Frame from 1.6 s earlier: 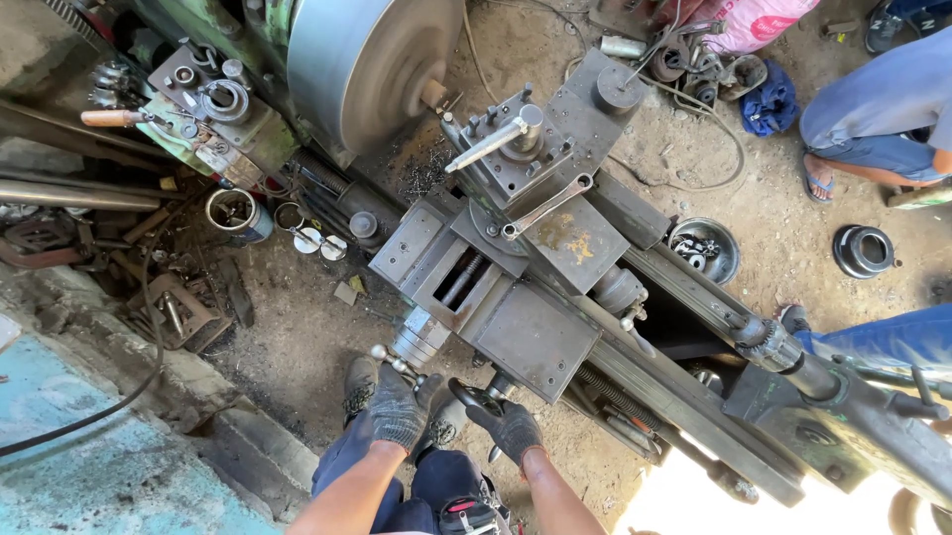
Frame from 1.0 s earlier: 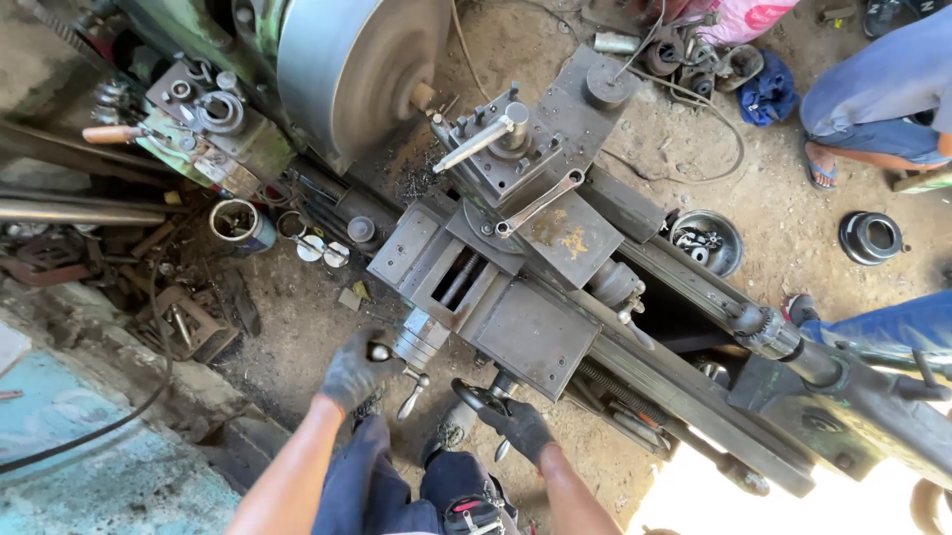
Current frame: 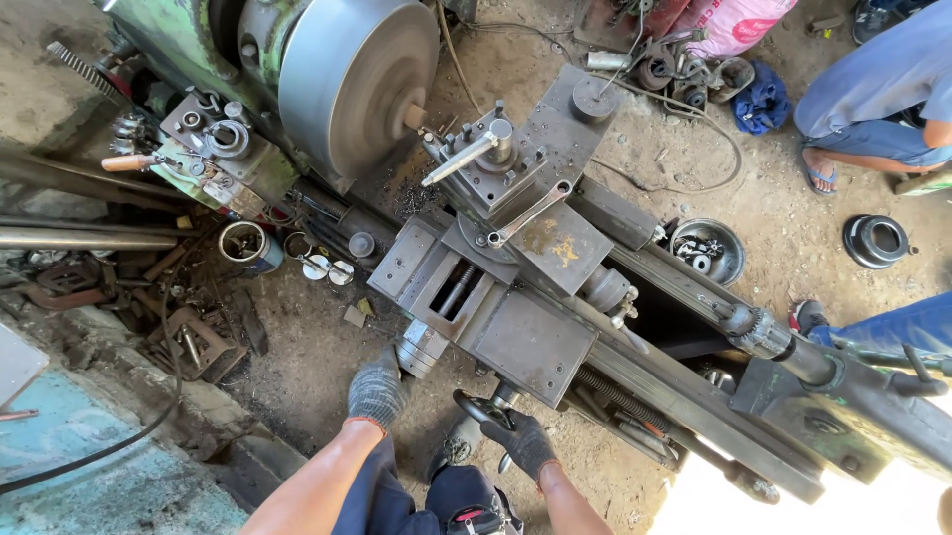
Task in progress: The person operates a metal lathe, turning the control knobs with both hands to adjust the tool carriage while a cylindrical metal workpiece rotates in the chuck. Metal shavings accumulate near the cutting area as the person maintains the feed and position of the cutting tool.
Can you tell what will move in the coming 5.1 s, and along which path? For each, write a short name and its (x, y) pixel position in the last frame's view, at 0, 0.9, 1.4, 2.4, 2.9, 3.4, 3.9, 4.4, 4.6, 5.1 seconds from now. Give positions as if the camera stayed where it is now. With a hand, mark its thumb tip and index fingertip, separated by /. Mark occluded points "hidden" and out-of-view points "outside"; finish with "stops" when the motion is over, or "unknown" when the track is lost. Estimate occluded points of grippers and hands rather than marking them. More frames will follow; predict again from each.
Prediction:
left hand: (405, 378)/(393, 354) (409, 379)/(413, 365) (422, 389)/(388, 352) (386, 387)/(387, 367) (409, 383)/(397, 385) (425, 391)/(385, 363) (444, 412)/(394, 368) (426, 404)/(412, 373) (450, 411)/(409, 371) (438, 399)/(392, 364)
right hand: (478, 424)/(496, 421) (476, 422)/(495, 414) (477, 424)/(502, 414) (480, 425)/(501, 413) (479, 424)/(494, 415) (477, 423)/(493, 414) (473, 423)/(488, 412) (472, 416)/(486, 417) (469, 409)/(486, 416) (455, 403)/(478, 433)

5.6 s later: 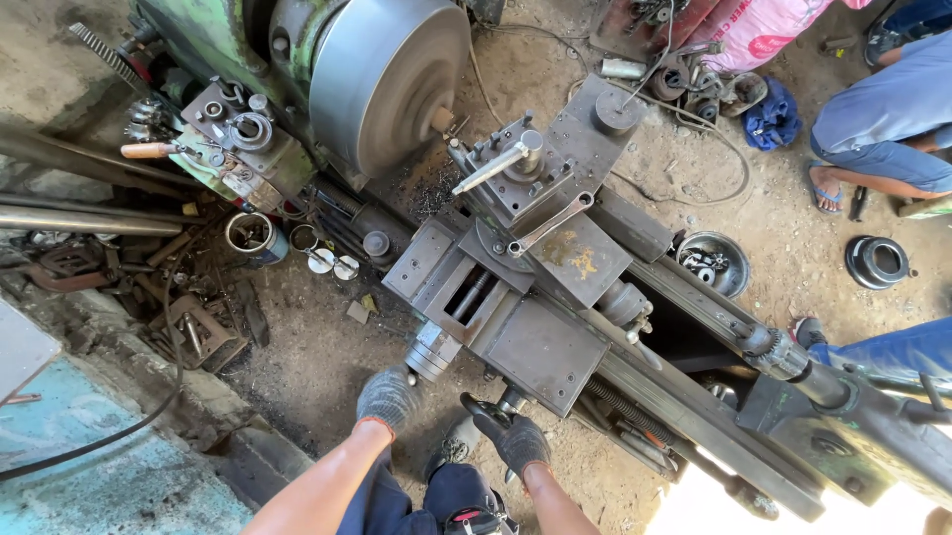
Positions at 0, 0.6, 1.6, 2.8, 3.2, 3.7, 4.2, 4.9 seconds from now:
left hand: (419, 388)/(409, 398) (417, 387)/(409, 374) (426, 382)/(389, 387) (442, 399)/(392, 345) (440, 391)/(409, 353) (419, 369)/(414, 372) (385, 354)/(415, 383) (412, 406)/(408, 385)

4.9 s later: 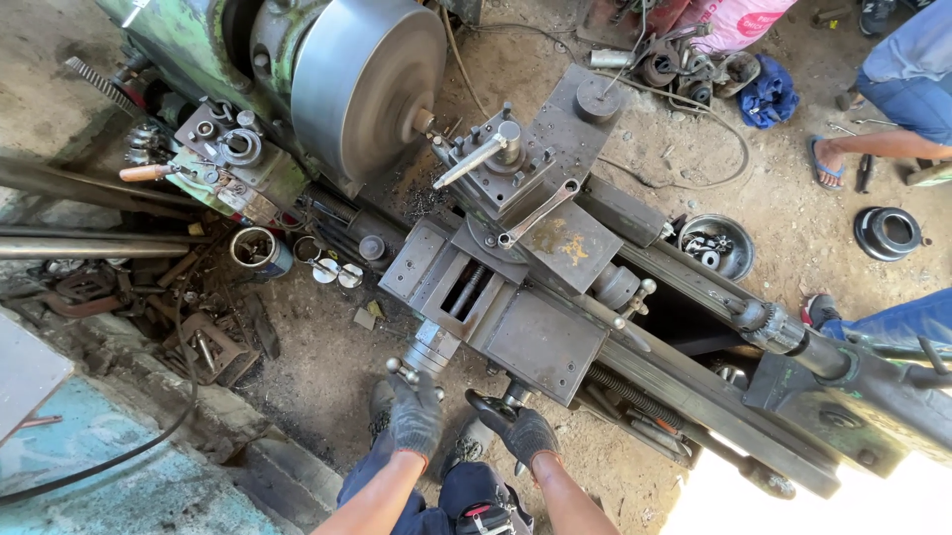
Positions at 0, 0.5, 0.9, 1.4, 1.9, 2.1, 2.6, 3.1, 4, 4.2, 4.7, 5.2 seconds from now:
left hand: (416, 402)/(413, 382) (445, 382)/(406, 373) (425, 390)/(409, 381) (419, 399)/(402, 389) (431, 378)/(407, 378) (417, 380)/(410, 375) (429, 374)/(390, 345) (449, 386)/(392, 342) (437, 367)/(409, 347) (437, 389)/(397, 360) (438, 382)/(399, 380) (450, 391)/(387, 371)

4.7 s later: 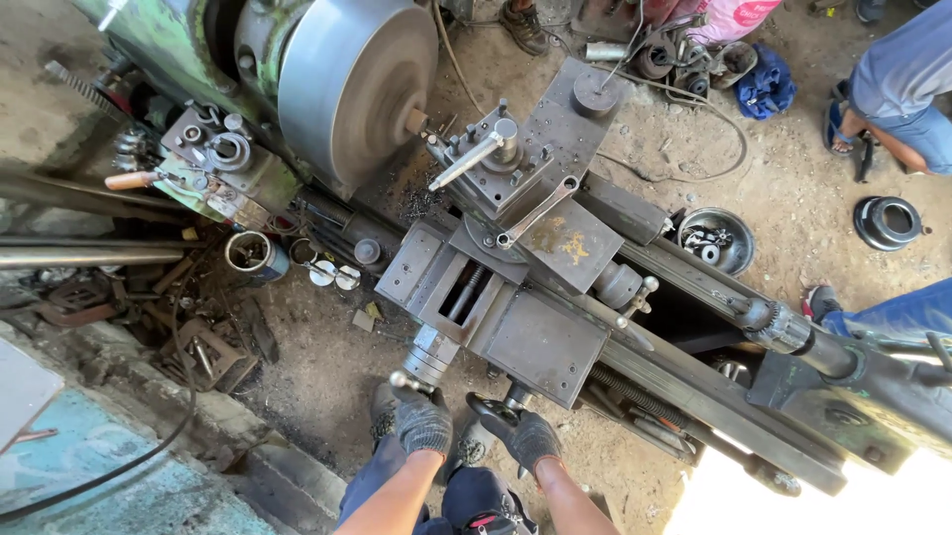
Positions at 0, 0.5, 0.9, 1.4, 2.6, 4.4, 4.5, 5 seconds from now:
left hand: (436, 388)/(397, 387) (449, 398)/(384, 379) (449, 406)/(390, 376) (424, 395)/(417, 406) (428, 407)/(405, 364) (429, 388)/(433, 416) (432, 393)/(428, 410) (419, 424)/(420, 402)
right hand: (479, 413)/(506, 436) (476, 407)/(499, 435) (477, 408)/(505, 432) (478, 407)/(491, 423) (482, 416)/(504, 427) (494, 423)/(514, 412) (494, 423)/(516, 412) (492, 423)/(507, 414)

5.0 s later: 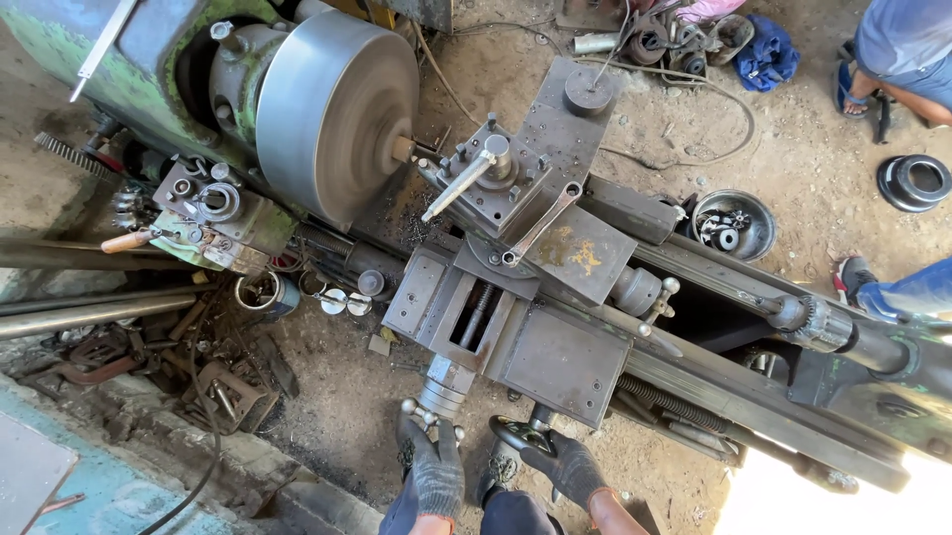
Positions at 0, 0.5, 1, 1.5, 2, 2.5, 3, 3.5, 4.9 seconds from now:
left hand: (443, 457)/(443, 432) (413, 461)/(444, 440) (488, 448)/(490, 442) (408, 402)/(479, 427) (398, 405)/(457, 425) (442, 426)/(440, 418) (450, 428)/(420, 411) (419, 416)/(408, 411) (470, 443)/(455, 412)
right hand: (519, 451)/(534, 438) (518, 450)/(548, 428) (515, 449)/(533, 446) (513, 448)/(535, 447) (513, 445)/(537, 441) (502, 456)/(543, 439) (446, 425)/(461, 413) (406, 404)/(419, 402) (426, 421)/(433, 413)

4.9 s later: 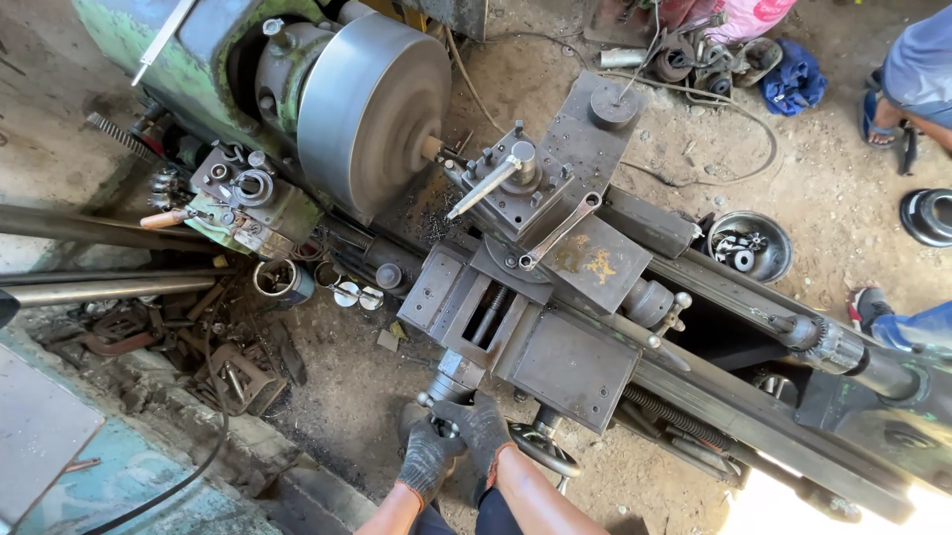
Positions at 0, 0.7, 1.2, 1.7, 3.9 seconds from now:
left hand: (471, 437)/(459, 406) (469, 453)/(463, 426) (399, 516)/(402, 488) (445, 488)/(448, 469) (436, 428)/(437, 429)
right hand: (432, 407)/(439, 401) (401, 405)/(470, 396) (446, 416)/(431, 403) (405, 399)/(428, 386) (411, 398)/(423, 396)

